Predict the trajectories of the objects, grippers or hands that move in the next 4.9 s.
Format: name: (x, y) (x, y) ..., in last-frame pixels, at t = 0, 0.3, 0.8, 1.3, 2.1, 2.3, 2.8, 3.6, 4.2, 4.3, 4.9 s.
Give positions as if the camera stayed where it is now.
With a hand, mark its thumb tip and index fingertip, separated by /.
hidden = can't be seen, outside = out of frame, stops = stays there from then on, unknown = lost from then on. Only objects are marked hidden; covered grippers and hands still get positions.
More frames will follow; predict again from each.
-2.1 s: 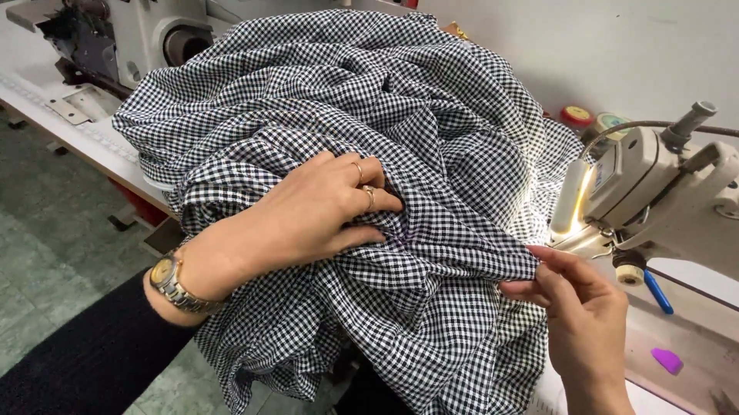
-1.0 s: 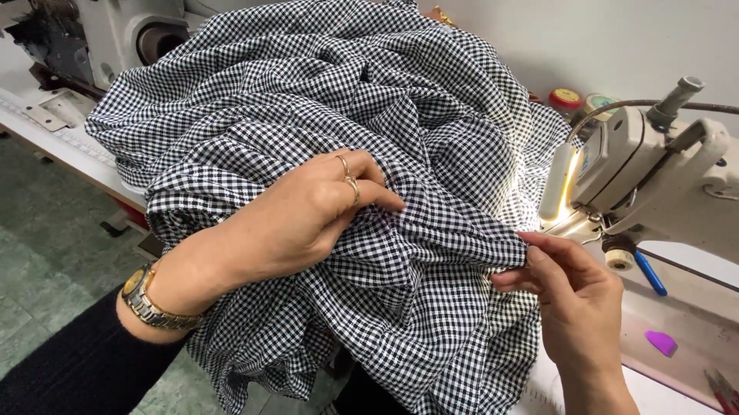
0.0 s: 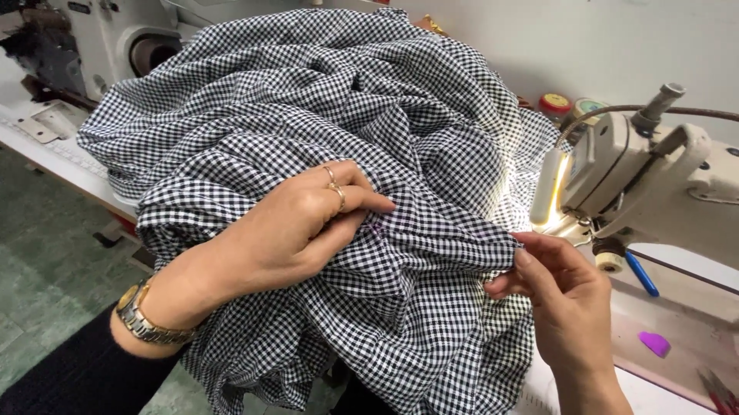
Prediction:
black-and-white checkered garment: (337, 184) (335, 183) (344, 179) (347, 182) (323, 179) (318, 180) (324, 181) (330, 183) (337, 182) stops
left hand: (363, 216)/(393, 206) (377, 224)/(389, 209) (405, 234)/(403, 219) (388, 251)/(385, 238) (312, 232)/(327, 217) (295, 218)/(313, 209) (305, 214)/(327, 206) (325, 218)/(349, 194) (464, 250)/(465, 241) (464, 251)/(463, 243) (418, 245)/(413, 236)
right hand: (518, 254)/(512, 237) (522, 252)/(512, 238) (530, 252)/(513, 234) (518, 247)/(486, 250) (534, 158)/(542, 176) (488, 188)/(500, 202) (539, 227)/(541, 225) (479, 261)/(490, 260) (482, 261)/(489, 239) (473, 264)/(477, 239) (473, 259)/(474, 244)

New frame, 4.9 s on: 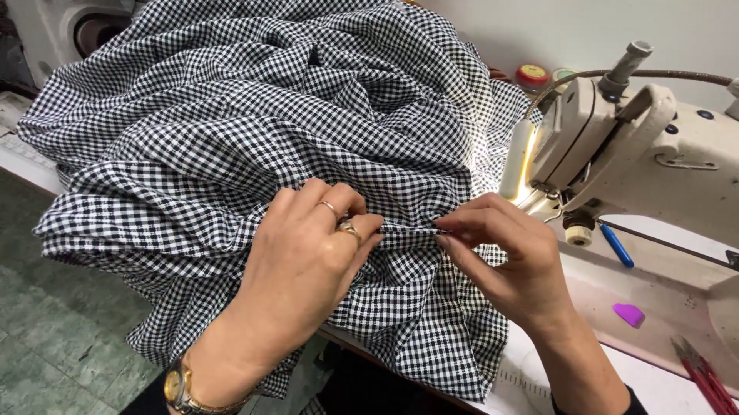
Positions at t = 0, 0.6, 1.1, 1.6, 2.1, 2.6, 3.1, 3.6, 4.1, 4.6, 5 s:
black-and-white checkered garment: (289, 167) (286, 171) (286, 170) (287, 169) (288, 169) (288, 169) (284, 169) (285, 159) (303, 149) (320, 140) (329, 139)
left hand: (379, 229)/(374, 219) (355, 230)/(376, 217) (382, 236)/(387, 218) (391, 235)/(390, 215) (393, 239)/(401, 225) (395, 246)/(393, 228) (387, 223)/(380, 229) (407, 241)/(414, 222) (438, 247)/(437, 239) (465, 255)/(454, 266) (444, 251)/(430, 254)
right hand: (438, 241)/(438, 225) (438, 240)/(438, 228) (437, 241)/(438, 229) (440, 241)/(441, 228) (440, 243)/(440, 232) (441, 242)/(441, 233) (442, 242)/(442, 231) (457, 233)/(458, 222) (486, 276)/(497, 225) (344, 364)/(363, 321) (427, 297)/(420, 278)

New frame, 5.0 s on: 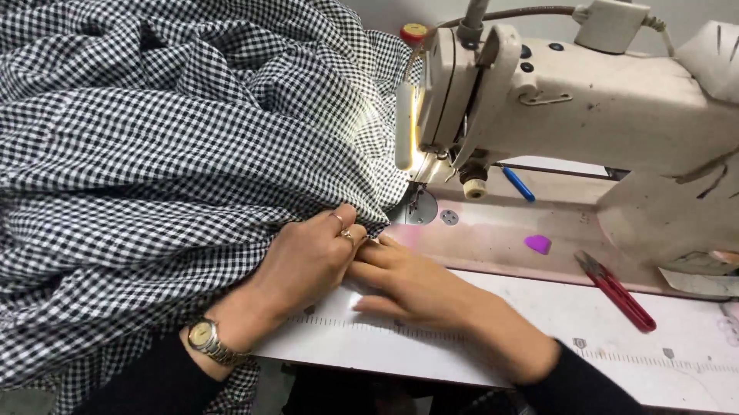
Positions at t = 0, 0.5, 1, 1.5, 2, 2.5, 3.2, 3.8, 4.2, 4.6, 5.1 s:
black-and-white checkered garment: (185, 150) (208, 164) (221, 155) (226, 154) (231, 155) (236, 152) (216, 161) (207, 178) (198, 179) (206, 176) (216, 173)
left hand: (359, 238)/(346, 246) (360, 200)/(358, 206) (365, 212)/(359, 219) (363, 213)/(359, 220) (364, 215)/(362, 220) (365, 215)/(362, 222) (363, 226)/(358, 232) (363, 261)/(360, 269) (368, 260)/(363, 281) (399, 262)/(397, 263) (367, 278)/(371, 279)
right hand: (351, 293)/(342, 274) (425, 270)/(426, 265) (419, 222)/(416, 237) (411, 224)/(410, 228) (403, 241)/(395, 221) (419, 221)/(424, 223) (450, 248)/(443, 240) (390, 250)/(396, 237) (389, 245)/(394, 246) (400, 233)/(406, 232) (400, 236)/(406, 232)

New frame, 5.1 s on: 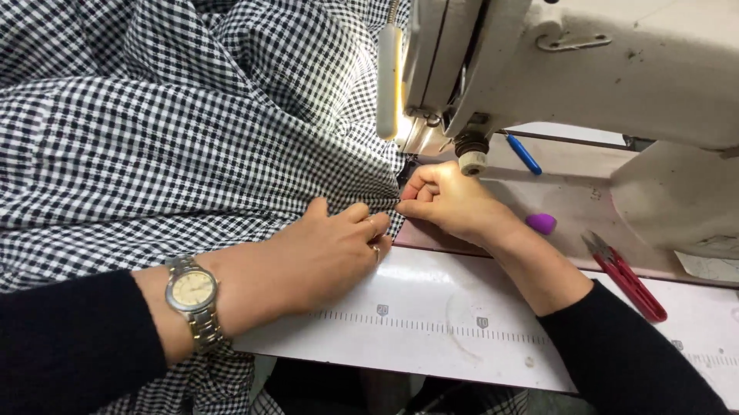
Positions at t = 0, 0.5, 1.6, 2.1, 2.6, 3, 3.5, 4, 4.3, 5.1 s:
black-and-white checkered garment: (185, 133) (187, 133) (169, 146) (134, 144) (193, 128) (220, 126) (226, 127) (230, 127) (226, 128) (228, 133)
left hand: (360, 256)/(365, 257) (358, 252)/(387, 245) (408, 257)/(402, 246) (391, 264)/(390, 260) (362, 254)/(391, 234) (369, 241)/(398, 222) (368, 231)/(395, 222) (372, 232)/(376, 228) (370, 233)/(357, 242) (372, 234)/(382, 223)
right hand: (399, 209)/(406, 205) (399, 213)/(406, 209) (411, 208)/(418, 208) (402, 202)/(409, 201) (408, 200)/(413, 201) (402, 194)/(416, 199) (427, 192)/(429, 198) (423, 194)/(418, 202) (401, 191)/(409, 201) (404, 195)/(404, 202)

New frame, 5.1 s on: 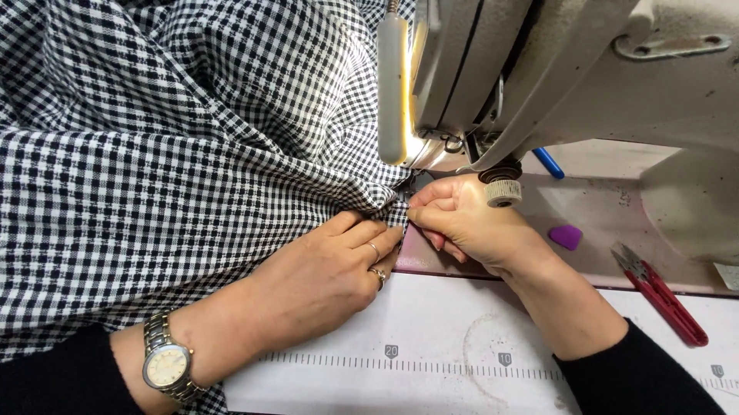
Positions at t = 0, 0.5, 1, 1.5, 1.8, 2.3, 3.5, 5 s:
black-and-white checkered garment: (185, 161) (161, 176) (81, 201) (93, 207) (121, 205) (134, 201) (148, 191) (155, 156)
left hand: (377, 273)/(388, 255) (389, 304)/(379, 289) (313, 273)/(334, 245) (337, 292)/(370, 261) (366, 301)/(388, 274) (381, 270)/(386, 267) (402, 268)/(401, 270) (360, 254)/(400, 246)
right hand: (410, 214)/(410, 221) (427, 219)/(408, 216) (445, 224)/(429, 218) (439, 247)/(412, 225) (429, 265)/(410, 250) (419, 256)/(423, 250) (414, 233)/(427, 239) (443, 234)/(412, 213)

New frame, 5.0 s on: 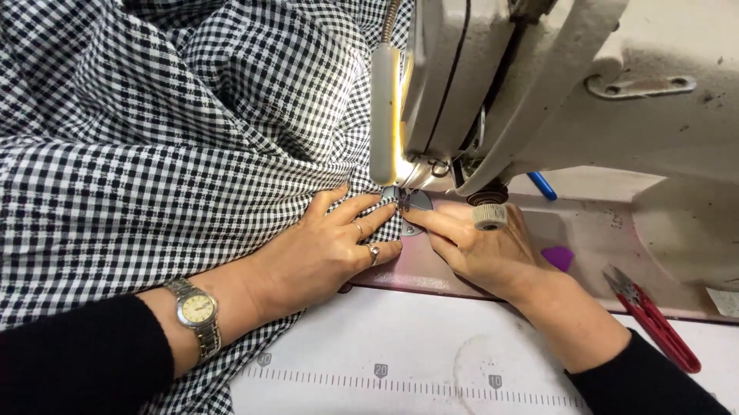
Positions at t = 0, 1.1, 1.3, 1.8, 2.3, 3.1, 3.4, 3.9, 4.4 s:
black-and-white checkered garment: (179, 161) (189, 159) (191, 161) (171, 159) (167, 164) (164, 161) (167, 159) (164, 165) (133, 207)
left hand: (365, 251)/(400, 244) (365, 246)/(399, 237) (367, 247)/(397, 238) (370, 250)/(395, 242) (369, 250)/(397, 241) (381, 253)/(396, 239) (381, 255)/(399, 242) (386, 261)/(399, 243) (294, 393)/(306, 364)
right hand: (436, 233)/(408, 214) (447, 220)/(420, 207) (445, 220)/(420, 207) (451, 241)/(431, 231) (719, 280)/(716, 256) outside outside/(731, 280) (560, 281)/(540, 263) (419, 243)/(383, 246)

